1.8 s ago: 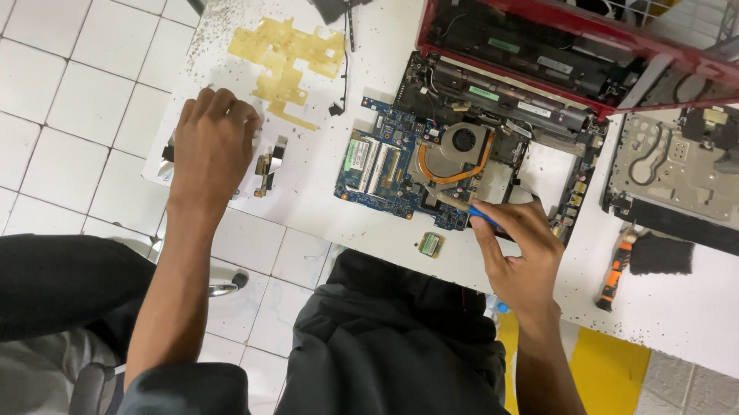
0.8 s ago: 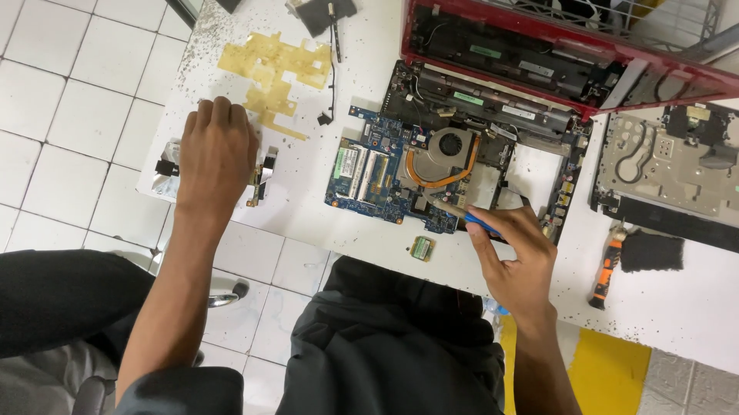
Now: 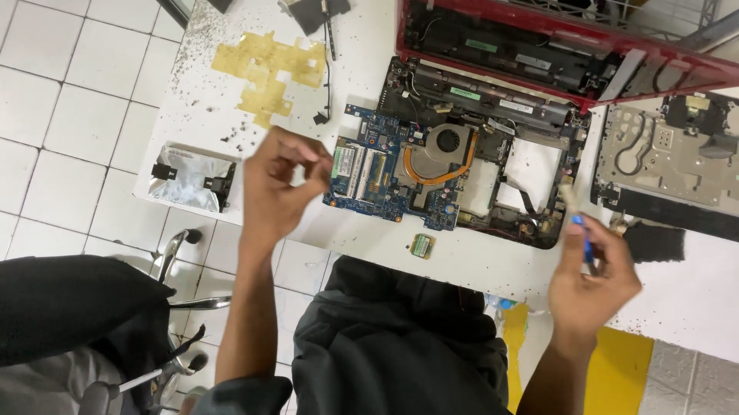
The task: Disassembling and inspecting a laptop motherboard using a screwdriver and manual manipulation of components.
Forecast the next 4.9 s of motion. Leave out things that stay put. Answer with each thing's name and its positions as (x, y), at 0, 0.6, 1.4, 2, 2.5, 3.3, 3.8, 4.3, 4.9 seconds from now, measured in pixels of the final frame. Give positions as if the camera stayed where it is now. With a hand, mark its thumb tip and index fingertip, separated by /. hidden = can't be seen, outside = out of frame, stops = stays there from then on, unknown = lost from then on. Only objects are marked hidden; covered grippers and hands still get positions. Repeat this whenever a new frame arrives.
blue-handled brush: (580, 228) (607, 235) (598, 238) stops
orange and black screwdriver: (618, 227) (618, 227) (640, 249) (646, 252) (659, 261) (683, 268) (646, 267) (631, 277) (394, 201)
tiny screw: hidden (432, 219) (407, 183) (405, 183) hidden hidden hidden hidden hidden
left hand: (330, 166)/(314, 165) (427, 217)/(403, 200) (409, 190)/(409, 170) (402, 187)/(402, 167) (406, 188)/(400, 160) (404, 191)/(399, 165) (403, 190)/(402, 162) (383, 169)/(392, 165) (399, 228)/(345, 172)
right hand: (577, 227)/(584, 217) (601, 241)/(620, 235) (615, 256)/(627, 258) (614, 255)/(627, 258) (642, 266)/(641, 269) (664, 273)/(655, 270) (638, 267)/(635, 258) (636, 251)/(611, 247) (490, 169)/(438, 171)

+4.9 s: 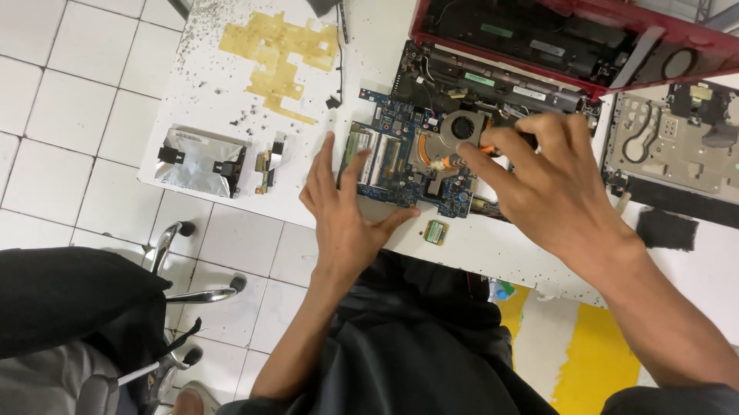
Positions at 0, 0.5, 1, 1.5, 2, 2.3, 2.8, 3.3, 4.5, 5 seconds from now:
orange and black screwdriver: (476, 154) (447, 156) hidden hidden hidden hidden hidden hidden hidden hidden
left hand: (421, 208)/(367, 151) (418, 205)/(406, 174) (420, 206)/(403, 173) (421, 210)/(412, 174) (420, 208)/(409, 172) (421, 206)/(402, 180) stops
right hand: (520, 147)/(467, 148) (493, 146)/(445, 144) (455, 144)/(430, 145) (448, 144)/(453, 160) (477, 160)/(433, 158) (473, 159)/(438, 165) (468, 156)/(460, 196) (442, 151)/(435, 164) (408, 167)/(432, 166) (427, 180)/(438, 177)

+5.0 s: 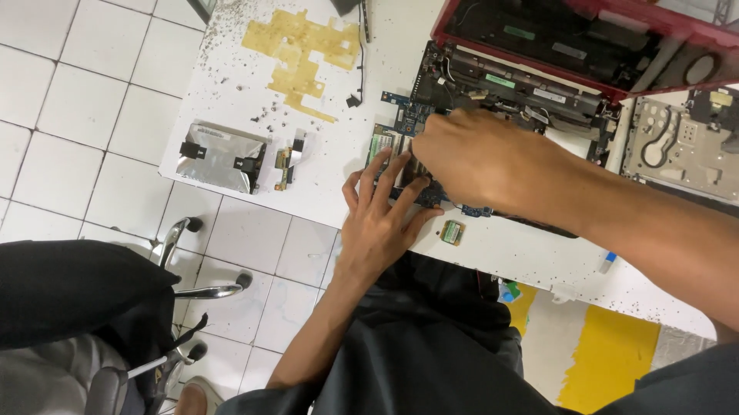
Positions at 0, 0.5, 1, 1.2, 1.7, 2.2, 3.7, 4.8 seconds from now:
left hand: (443, 212)/(426, 185) (444, 212)/(426, 184) (442, 207)/(421, 183) (441, 207)/(420, 186) (445, 206)/(422, 185) (446, 204)/(424, 182) (447, 211)/(426, 187) (456, 210)/(447, 168)
right hand: (450, 181)/(461, 178) (454, 174)/(467, 171) (483, 171)/(462, 170) (480, 155)/(473, 171) (481, 166)/(468, 177) (479, 163)/(469, 185) (450, 171)/(458, 158) (482, 171)/(479, 162)

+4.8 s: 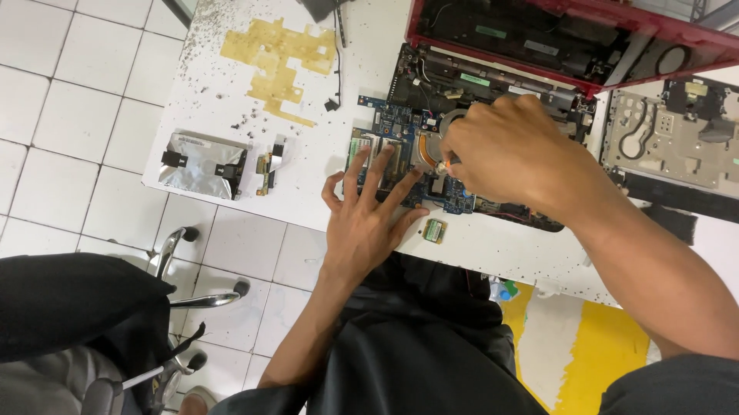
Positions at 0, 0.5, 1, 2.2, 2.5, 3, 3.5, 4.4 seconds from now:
orange and black screwdriver: (445, 166) hidden hidden hidden hidden hidden hidden (434, 151)
left hand: (430, 207)/(419, 166) (428, 206)/(402, 161) (428, 212)/(400, 159) (428, 214)/(405, 175) (428, 214)/(405, 176) (425, 211)/(399, 172) (427, 212)/(404, 174) (427, 217)/(408, 172)
right hand: (452, 169)/(450, 159) (471, 152)/(463, 184) (446, 169)/(457, 175) (442, 167)/(447, 162) (442, 155)/(444, 156) (408, 157)/(423, 169) (430, 170)/(447, 170) (460, 156)/(469, 161)

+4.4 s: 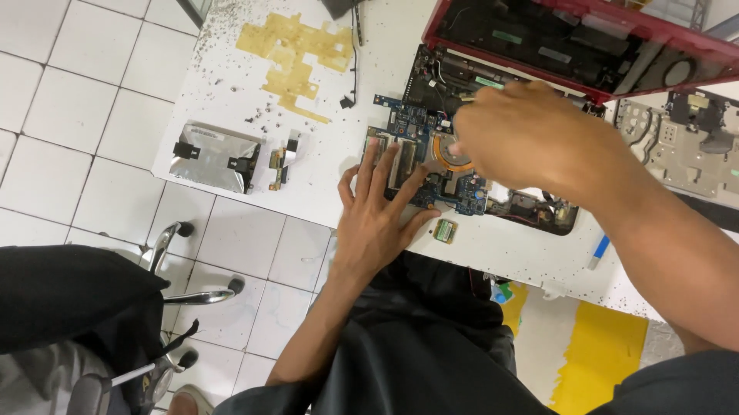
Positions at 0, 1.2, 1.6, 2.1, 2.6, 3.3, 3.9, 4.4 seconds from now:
orange and black screwdriver: (456, 149) (565, 229) (565, 231) (559, 229) (525, 247) (566, 254) (553, 253) (553, 217)
tiny screw: hidden hidden hidden hidden hidden (518, 227) (532, 221) hidden
left hand: (444, 214)/(428, 168) (249, 123)/(244, 104) (268, 111)/(263, 114) (271, 108)/(263, 109) (440, 217)/(446, 216) (514, 225)/(520, 219) (529, 219)/(529, 213) (487, 185)/(492, 162)
right hand: (482, 154)/(490, 160) (571, 236)/(558, 226) (573, 239)/(560, 228) (566, 235)/(555, 227) (504, 247)/(507, 228) (541, 252)/(557, 233) (534, 253)/(555, 238) (548, 217)/(549, 199)

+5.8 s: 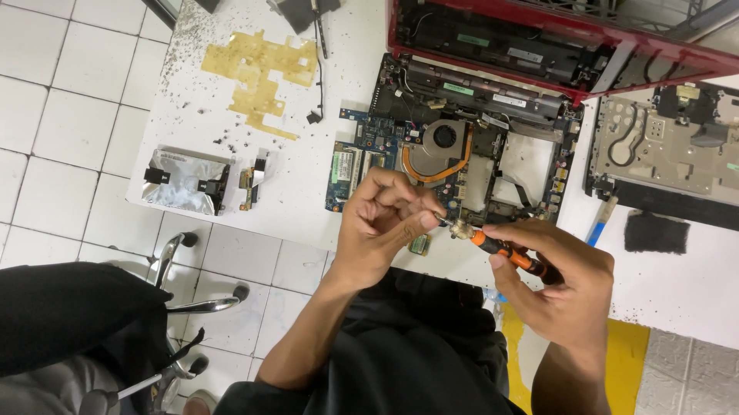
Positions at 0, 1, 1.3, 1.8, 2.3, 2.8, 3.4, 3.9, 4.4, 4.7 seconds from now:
orange and black screwdriver: (505, 250) (503, 256) (539, 219) (496, 154) (446, 122) (430, 124) (436, 127) (419, 139) (408, 142) (403, 143)
left hand: (436, 221)/(414, 201) (429, 235)/(379, 225) (379, 201)/(388, 198) (394, 208)/(397, 197) (424, 200)/(407, 167) (423, 202)/(406, 167) (424, 203)/(409, 169) (424, 212)/(409, 180) (397, 222)/(360, 162) (397, 223)/(356, 156)
right hand: (491, 252)/(493, 228) (486, 260)/(495, 238) (521, 218)/(560, 207) (483, 152)/(536, 131) (439, 125)/(473, 96) (420, 133)/(442, 97) (420, 139)/(437, 117) (454, 134)/(439, 147) (451, 137)/(440, 144) (446, 135)/(443, 159)

